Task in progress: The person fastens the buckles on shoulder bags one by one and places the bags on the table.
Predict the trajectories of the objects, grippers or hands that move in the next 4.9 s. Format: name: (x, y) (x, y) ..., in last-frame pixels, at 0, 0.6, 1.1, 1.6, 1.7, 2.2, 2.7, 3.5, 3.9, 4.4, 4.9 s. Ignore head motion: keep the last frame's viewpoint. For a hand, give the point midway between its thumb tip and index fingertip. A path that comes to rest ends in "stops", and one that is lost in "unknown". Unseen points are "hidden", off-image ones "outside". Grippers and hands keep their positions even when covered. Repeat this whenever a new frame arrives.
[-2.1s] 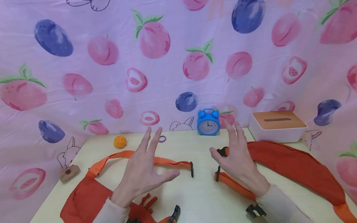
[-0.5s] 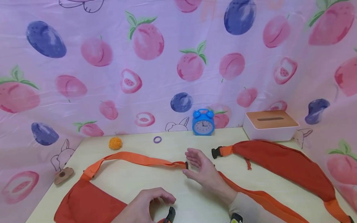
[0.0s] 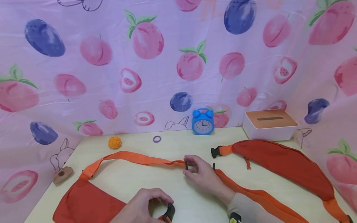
left hand: (172, 203) (171, 192) (170, 186) (174, 197) stops
right hand: (183, 160) (183, 157) (183, 156) (185, 155) (186, 156) (185, 161) (185, 159) (187, 156) (188, 155) (192, 153) (189, 152)

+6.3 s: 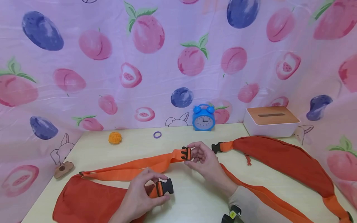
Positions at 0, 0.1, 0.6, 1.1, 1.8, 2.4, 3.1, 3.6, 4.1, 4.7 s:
orange-red shoulder bag: (91, 200) (91, 199) (98, 197) (101, 195) stops
left hand: (170, 181) (170, 179) (169, 166) (172, 162) (172, 163) (172, 166) (173, 167) (173, 167) (173, 167) (173, 163)
right hand: (186, 151) (186, 151) (186, 152) (182, 157) (180, 160) (178, 163) (177, 164) (177, 164) (177, 164) (180, 156)

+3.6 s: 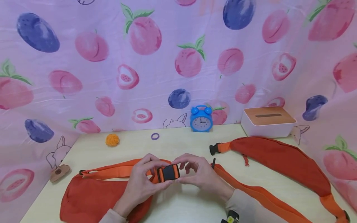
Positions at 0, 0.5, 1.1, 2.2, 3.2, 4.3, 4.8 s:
left hand: (172, 169) (171, 168) (171, 165) (178, 147) (202, 134) (213, 146) (213, 151)
right hand: (175, 166) (175, 166) (178, 157) (205, 135) (212, 145) (211, 155) (212, 160)

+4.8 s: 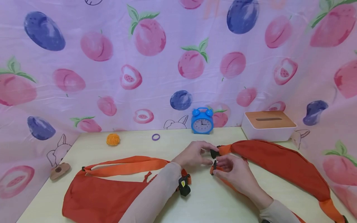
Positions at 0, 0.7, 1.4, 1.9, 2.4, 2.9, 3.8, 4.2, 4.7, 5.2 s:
orange-red shoulder bag: (282, 164) (279, 164) (269, 164) stops
left hand: (213, 153) (210, 151) (202, 145) (201, 146) (201, 147) (202, 147) (204, 147) (204, 148) (204, 150) (205, 151)
right hand: (212, 162) (211, 163) (219, 150) (223, 143) (220, 146) (218, 149) (216, 151) stops

